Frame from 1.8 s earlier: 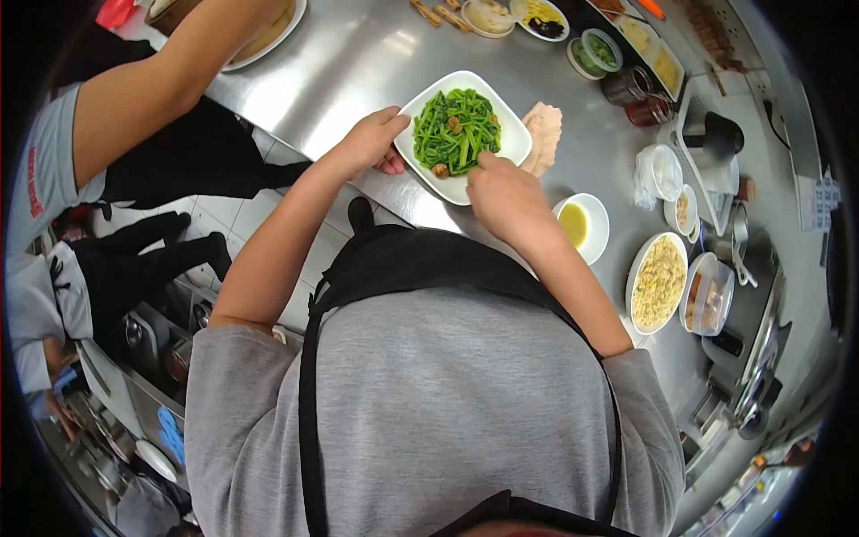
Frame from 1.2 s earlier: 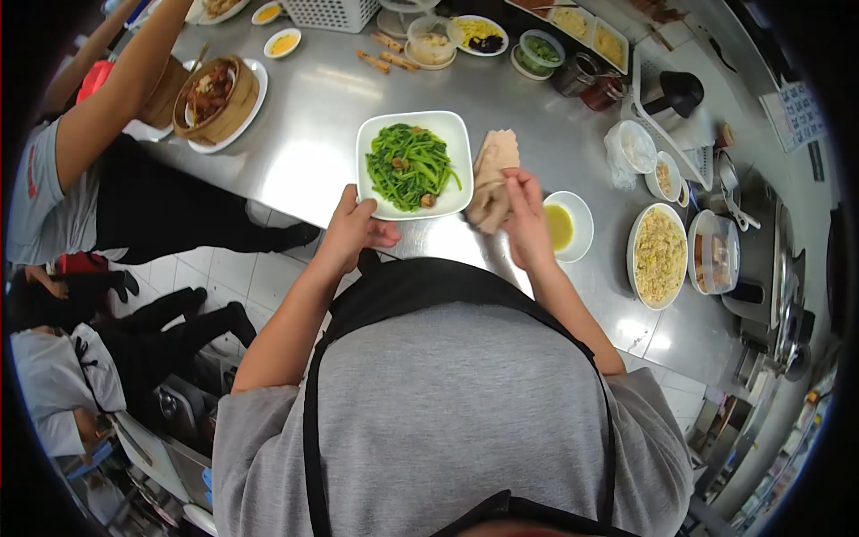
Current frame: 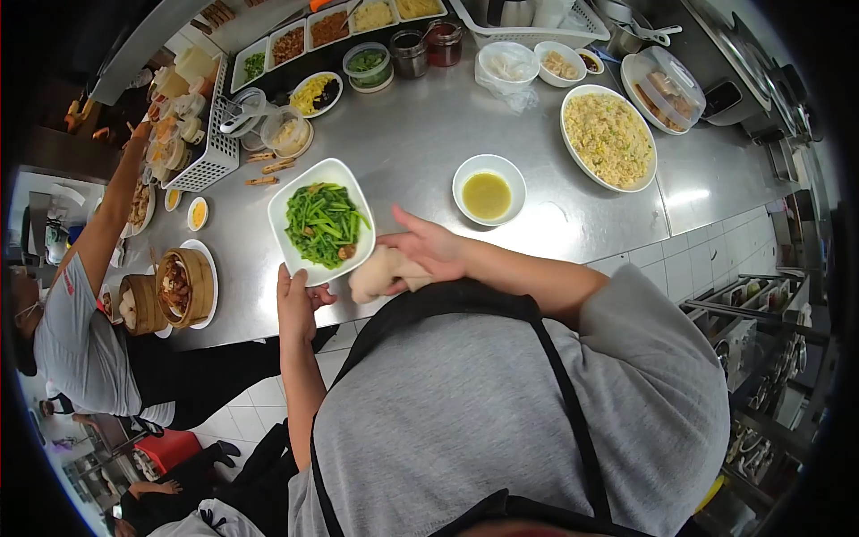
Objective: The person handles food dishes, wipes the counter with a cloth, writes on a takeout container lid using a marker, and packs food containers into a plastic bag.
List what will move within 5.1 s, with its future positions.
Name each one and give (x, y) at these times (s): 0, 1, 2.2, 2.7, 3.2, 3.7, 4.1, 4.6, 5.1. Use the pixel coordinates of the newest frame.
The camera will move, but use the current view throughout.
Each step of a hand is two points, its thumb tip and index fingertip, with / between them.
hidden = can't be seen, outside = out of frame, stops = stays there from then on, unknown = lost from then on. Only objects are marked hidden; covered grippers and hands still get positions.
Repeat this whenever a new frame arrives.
square white plate of green vegetables: (322, 223) (347, 220) stops
beige wiping cloth: (383, 273) (592, 211) (592, 211) (667, 167) (635, 128) (734, 218) (716, 159) (761, 224) (674, 173)
small white bowl of yellow liquid: (489, 189) (497, 191) (362, 257) (420, 262) (531, 220) (564, 206) (602, 176) (603, 171) (612, 168)
oval plate of fried rice: (608, 138) (610, 137) (420, 156) stops
left hand: (303, 270)/(308, 262) (503, 231)/(504, 144) (388, 290)/(343, 206) (442, 290)/(420, 203) (540, 254)/(553, 173) (568, 237)/(589, 166) (620, 204)/(622, 140) (624, 199)/(622, 130) (636, 208)/(628, 140)
right hand: (392, 211)/(357, 248) (646, 175)/(635, 179) (512, 181)/(521, 152) (657, 162)/(659, 157) (600, 107)/(600, 93) (732, 200)/(735, 201) (702, 152)/(703, 140) (770, 212)/(766, 210) (705, 126)/(702, 121)

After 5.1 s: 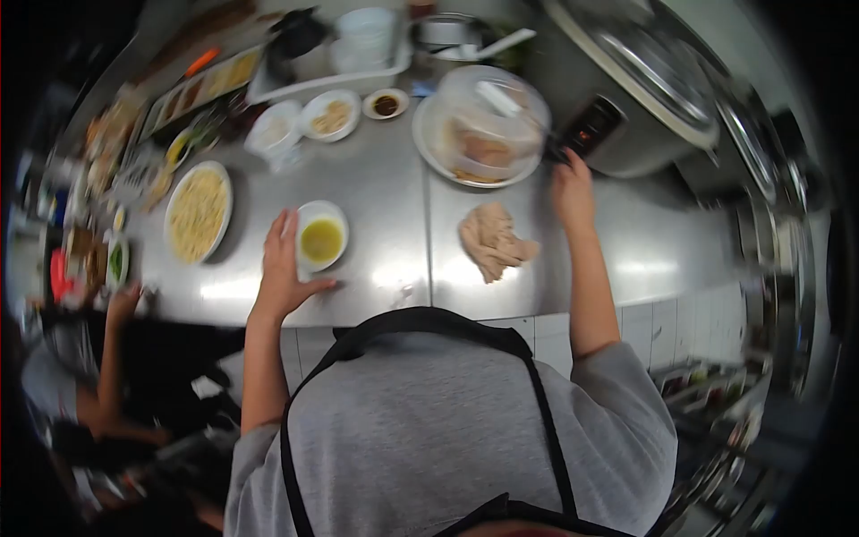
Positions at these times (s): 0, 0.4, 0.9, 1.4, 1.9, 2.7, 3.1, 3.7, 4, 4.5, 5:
beige wiping cloth: (495, 242) (495, 242) (316, 184) (329, 223) (399, 296) (155, 268) (187, 269) (119, 282) hidden hidden hidden
small white bowl of yellow liquid: (319, 236) (312, 240) (282, 256) (221, 260) (224, 242) (146, 307) (141, 315) (120, 338) (113, 356) (114, 385) (96, 401)
left hand: (329, 284)/(293, 210) (347, 281)/(319, 201) (302, 288)/(275, 220) (240, 283)/(213, 230) (241, 264)/(215, 215) (166, 320)/(131, 289) (159, 324)/(125, 302) (132, 352)/(103, 328) (104, 362)/(93, 365) (113, 396)/(116, 391) (98, 408)/(101, 408)
right hand: (558, 174)/(557, 167) (492, 237)/(496, 209) (318, 192)/(296, 192) (328, 243)/(307, 238) (395, 301)/(385, 276) (166, 266)/(161, 262) (220, 261)/(219, 264) (111, 326)/(116, 322) (104, 346)/(107, 344) (94, 364)/(101, 357) (82, 368)/(83, 369)

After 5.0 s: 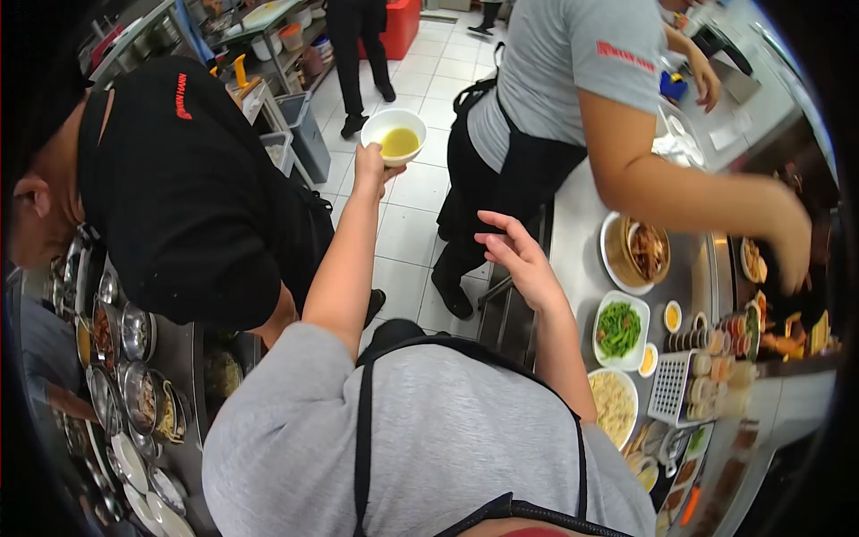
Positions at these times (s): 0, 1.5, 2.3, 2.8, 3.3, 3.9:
small white bowl of yellow liquid: (393, 137) (385, 40) (466, 6) (522, 3) (537, 8) outside
round white takeout container of meat: (612, 106) (612, 106) (612, 106) (612, 106) (616, 89) (611, 54)
left hand: (378, 145)/(377, 141) (376, 37)/(380, 42) (461, 2)/(463, 7) outside/(519, 3) (534, 2)/(535, 8) outside
right hand: (491, 240)/(483, 217) (475, 28)/(489, 31) (575, 48)/(594, 53) (628, 98)/(634, 109) (624, 100)/(623, 107) (636, 74)/(643, 80)

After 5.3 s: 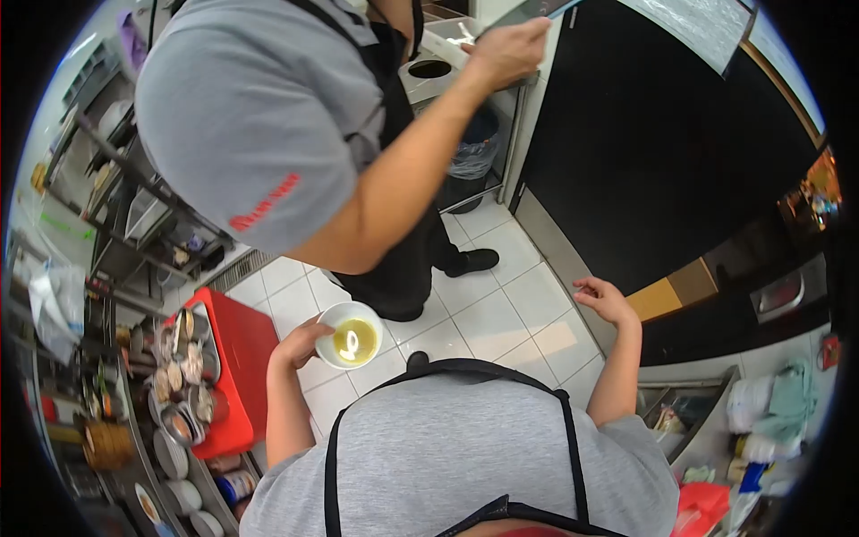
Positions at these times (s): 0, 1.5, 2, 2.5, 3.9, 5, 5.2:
small white bowl of yellow liquid: (349, 336) (377, 98) hidden hidden hidden hidden hidden
left hand: (329, 328)/(337, 318) (375, 91)/(364, 93) (443, 315)/(450, 298) outside outside outside outside
right hand: (575, 296)/(576, 286) (457, 456)/(457, 460) (434, 536)/outside outside outside unknown

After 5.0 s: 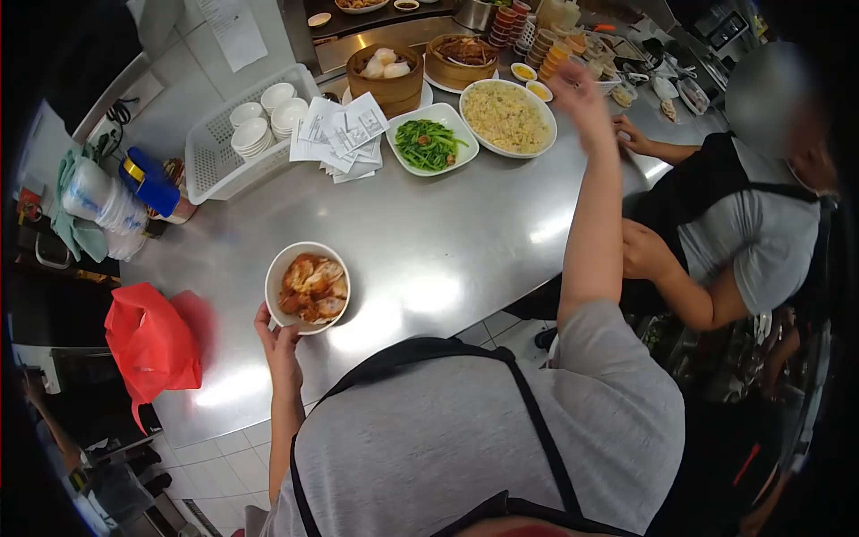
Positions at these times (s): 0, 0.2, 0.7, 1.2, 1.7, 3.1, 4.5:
round white takeout container of meat: (307, 287) (308, 288) (308, 288) (308, 288) (287, 300) (263, 344) (244, 299)
left hand: (291, 324)/(269, 303) (275, 328)/(254, 309) (247, 321)/(228, 317) (225, 365)/(208, 364) (250, 360)/(241, 339) (407, 400)/(416, 395) (213, 292)/(210, 272)
right hand: (553, 93)/(562, 76) (597, 59)/(615, 60) (599, 69)/(609, 66) (461, 127)/(456, 107) (310, 297)/(314, 277) (444, 320)/(440, 316) (228, 286)/(226, 263)

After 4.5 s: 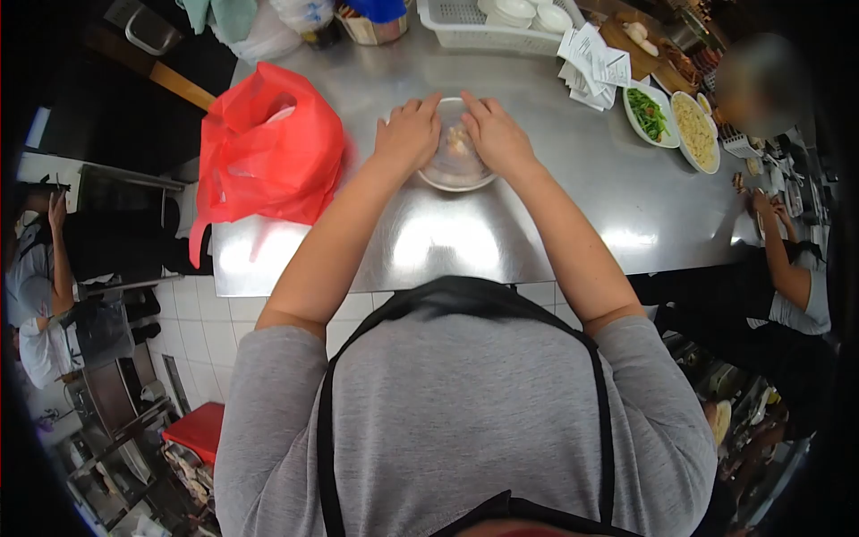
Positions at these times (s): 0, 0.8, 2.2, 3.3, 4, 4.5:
left hand: (437, 117)/(434, 96) (451, 157)/(423, 144) (433, 159)/(400, 134) (412, 72)/(409, 69) outside outside
right hand: (466, 119)/(467, 98) (484, 152)/(514, 126) (493, 125)/(484, 109) (479, 51)/(481, 46) outside (469, 63)/(474, 35)

